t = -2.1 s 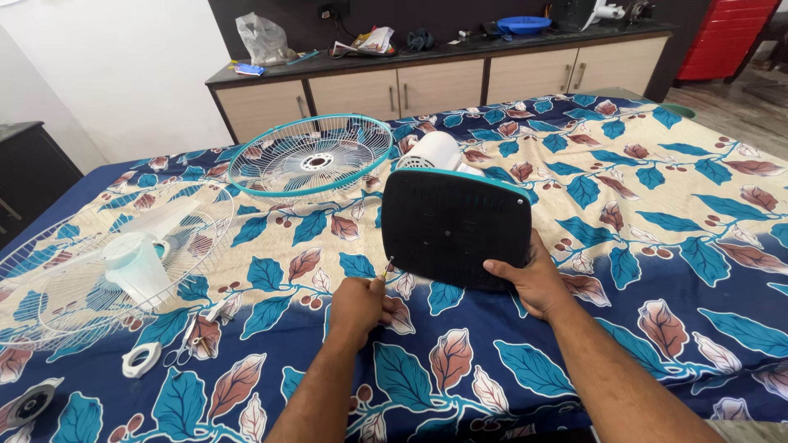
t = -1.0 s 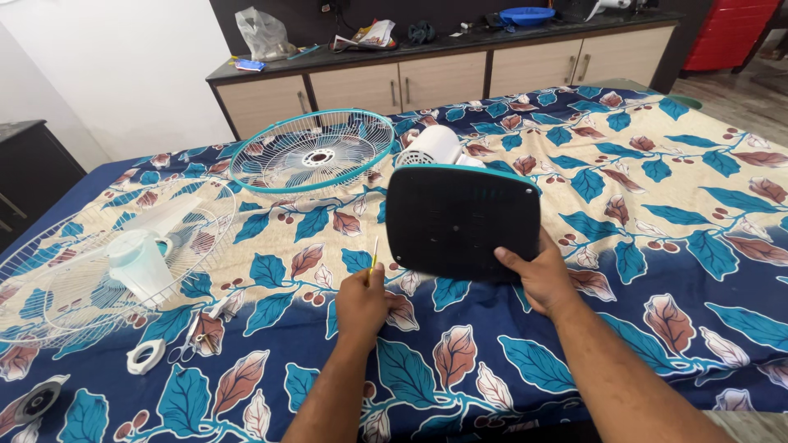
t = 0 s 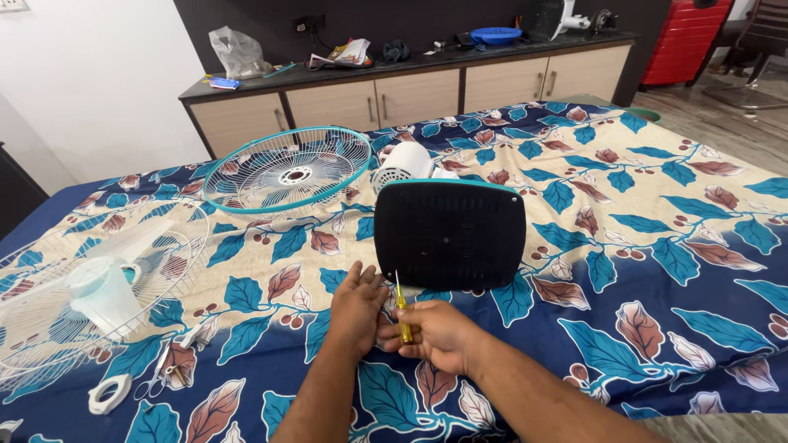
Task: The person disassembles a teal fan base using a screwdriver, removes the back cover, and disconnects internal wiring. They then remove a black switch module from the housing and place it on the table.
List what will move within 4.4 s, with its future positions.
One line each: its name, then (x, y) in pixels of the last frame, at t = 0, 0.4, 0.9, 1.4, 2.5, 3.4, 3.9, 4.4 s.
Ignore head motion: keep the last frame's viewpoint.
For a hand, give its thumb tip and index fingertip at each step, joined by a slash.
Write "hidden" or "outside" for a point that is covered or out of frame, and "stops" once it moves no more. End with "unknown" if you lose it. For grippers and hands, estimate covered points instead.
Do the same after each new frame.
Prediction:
yellow-handled screwdriver: (401, 308) (400, 310) (397, 313) (395, 313) (389, 313) (394, 307) (397, 307) (416, 298)
left hand: (375, 288)/(359, 263) (380, 294)/(386, 259) (382, 292)/(387, 260) (381, 296)/(387, 260) (392, 285)/(393, 261) (384, 291)/(390, 262) (384, 291)/(390, 265) (396, 287)/(377, 270)
right hand: (400, 309)/(390, 320) (400, 316)/(391, 328) (402, 319)/(389, 329) (405, 320)/(389, 326) (397, 313)/(386, 320) (388, 301)/(382, 316) (388, 296)/(386, 310) (394, 312)/(412, 330)

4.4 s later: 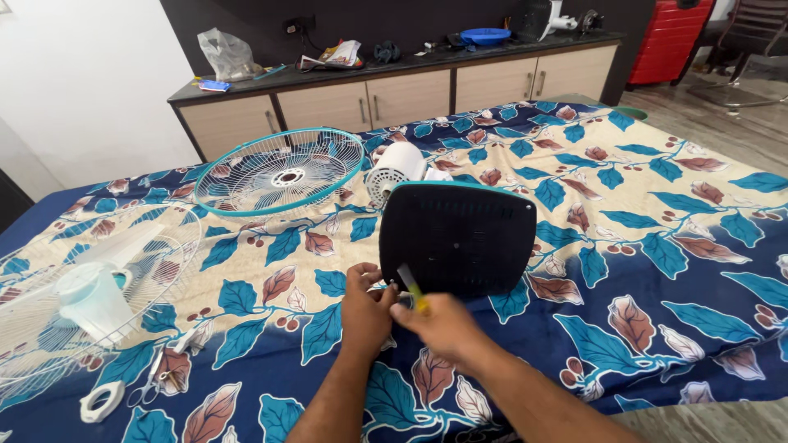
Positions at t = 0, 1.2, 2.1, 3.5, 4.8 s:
yellow-handled screwdriver: (416, 295) (535, 250) (533, 251) (156, 396) (340, 310)
left hand: (396, 284)/(377, 268) (389, 275)/(376, 280) (387, 277)/(377, 285) (90, 437)/(82, 441) (318, 316)/(311, 312)
right hand: (395, 309)/(413, 327) (511, 248)/(524, 253) (509, 249)/(524, 256) (155, 409)/(158, 397) (329, 331)/(335, 316)

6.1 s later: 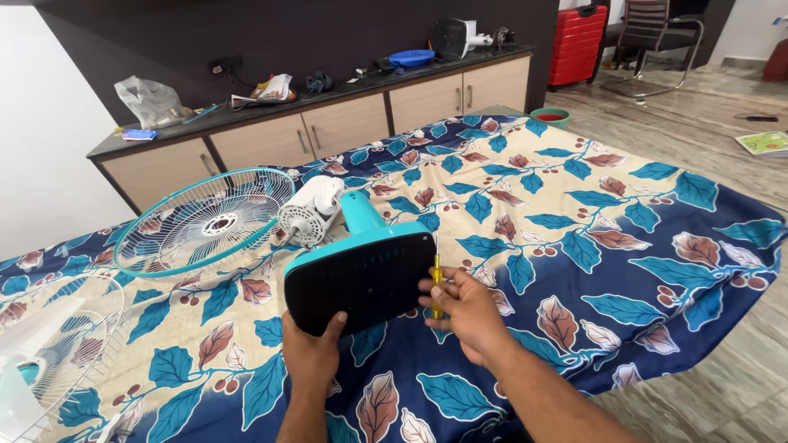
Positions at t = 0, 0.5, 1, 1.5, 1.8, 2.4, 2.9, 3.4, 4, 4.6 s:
yellow-handled screwdriver: (436, 281) (430, 280) (430, 275) (443, 260) (438, 262) (445, 251) (471, 225) (458, 224) (457, 218) (452, 221)
black base cover: (362, 285) (366, 281) (363, 287) (370, 289) (381, 302) (381, 302) (390, 285) stops
small metal screw: (425, 237) (425, 237) (424, 234) (428, 229) (426, 230) (433, 225) (438, 214) stops
left hand: (345, 312)/(310, 305) (343, 311)/(309, 294) (339, 319)/(306, 292) (342, 323)/(315, 291) (344, 298)/(309, 277) (399, 261)/(337, 238) (352, 285)/(326, 255) stops
right hand: (436, 291)/(431, 276) (433, 290)/(420, 279) (434, 276)/(419, 277) (433, 258)/(438, 261) (429, 254)/(432, 264) (454, 251)/(439, 255) (470, 228)/(467, 226) (459, 217)/(475, 233) (453, 218)/(463, 219) (450, 229)/(454, 220)

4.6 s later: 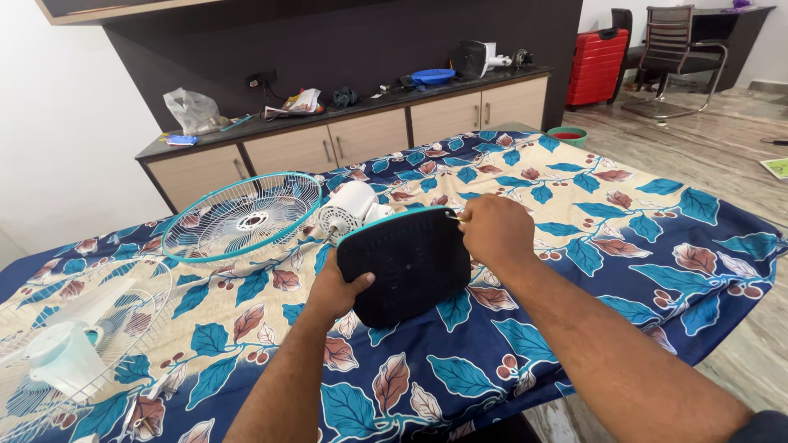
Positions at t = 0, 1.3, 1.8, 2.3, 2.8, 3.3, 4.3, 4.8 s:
yellow-handled screwdriver: (463, 220) (474, 227) (465, 223) (465, 217) (468, 227) (464, 231) (475, 233) (471, 222)
left hand: (372, 277)/(350, 251) (373, 278)/(349, 251) (372, 278)/(348, 252) (373, 279)/(348, 251) (372, 278)/(348, 252) (380, 300)/(364, 282) (382, 298)/(365, 276) (383, 298)/(364, 273)
right hand: (461, 227)/(465, 220) (466, 232)/(473, 228) (467, 214)/(476, 227) (464, 225)/(466, 214) (476, 230)/(469, 241) (463, 242)/(460, 233) (474, 243)/(474, 230) (474, 224)/(473, 213)

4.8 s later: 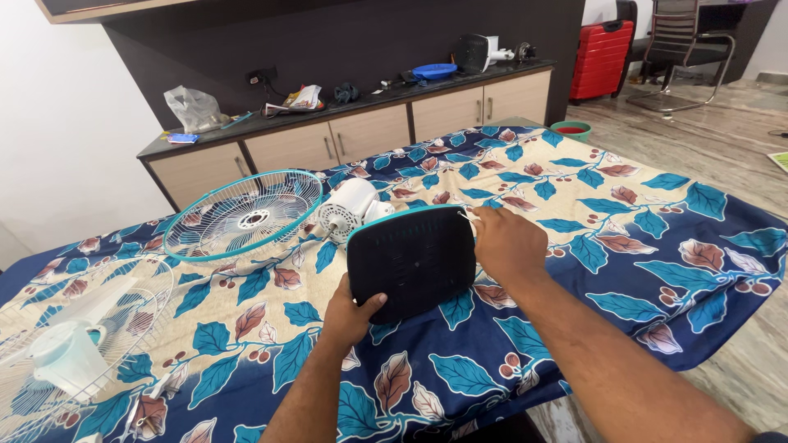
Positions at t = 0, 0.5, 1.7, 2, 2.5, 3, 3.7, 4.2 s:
yellow-handled screwdriver: (473, 219) (472, 219) (471, 209) (457, 210) (443, 222) (446, 213) (438, 220) (395, 254)
teal fan body with white motor: (382, 212) (381, 211) (382, 212) (380, 211) (382, 212) (379, 213) (378, 213) (359, 220)
black base cover: (411, 265) (411, 264) (409, 265) (407, 266) (409, 266) (409, 266) (404, 267) (360, 275)
left hand: (385, 296)/(366, 271) (385, 296)/(366, 271) (383, 300)/(360, 272) (382, 300)/(360, 271) (382, 299)/(362, 277) (379, 300)/(360, 277) (367, 297)/(349, 271) (316, 291)/(293, 268)
right hand: (476, 221)/(475, 210) (475, 217)/(486, 218) (453, 212)/(461, 217) (451, 213)/(461, 207) (453, 228)/(457, 210) (448, 221)/(466, 216) (445, 230)/(460, 218) (399, 258)/(409, 244)

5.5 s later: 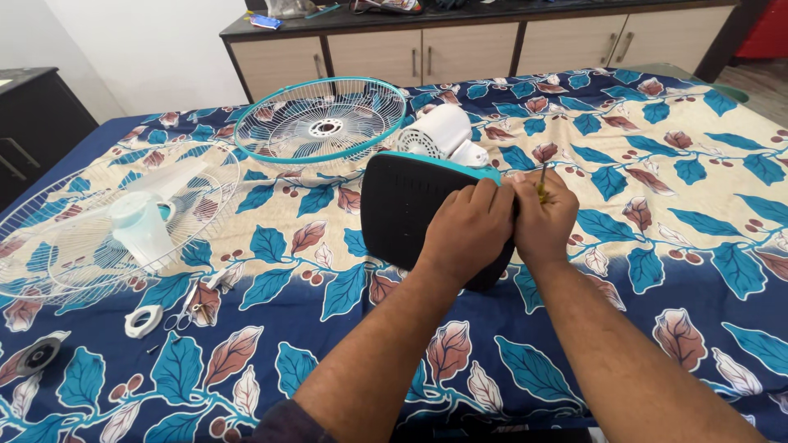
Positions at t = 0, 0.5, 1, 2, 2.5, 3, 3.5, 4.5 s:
yellow-handled screwdriver: (543, 192) (549, 201) (311, 263) (198, 298) (209, 303) stops
black base cover: (425, 221) (441, 225) (441, 225) (441, 225) (441, 225) (441, 225) (425, 224) (225, 235)
left hand: (505, 209)/(505, 192) (444, 199)/(436, 202) (255, 264)/(252, 268) (101, 340)/(101, 343) (96, 325)/(76, 322) (349, 231)/(325, 216) (368, 231)/(358, 220) (172, 281)/(177, 281)
right hand: (520, 177)/(509, 184) (531, 173)/(533, 187) (277, 266)/(290, 261) (187, 304)/(176, 286) (205, 284)/(200, 264) (373, 216)/(375, 205) (471, 251)/(504, 250) (406, 280)/(423, 267)

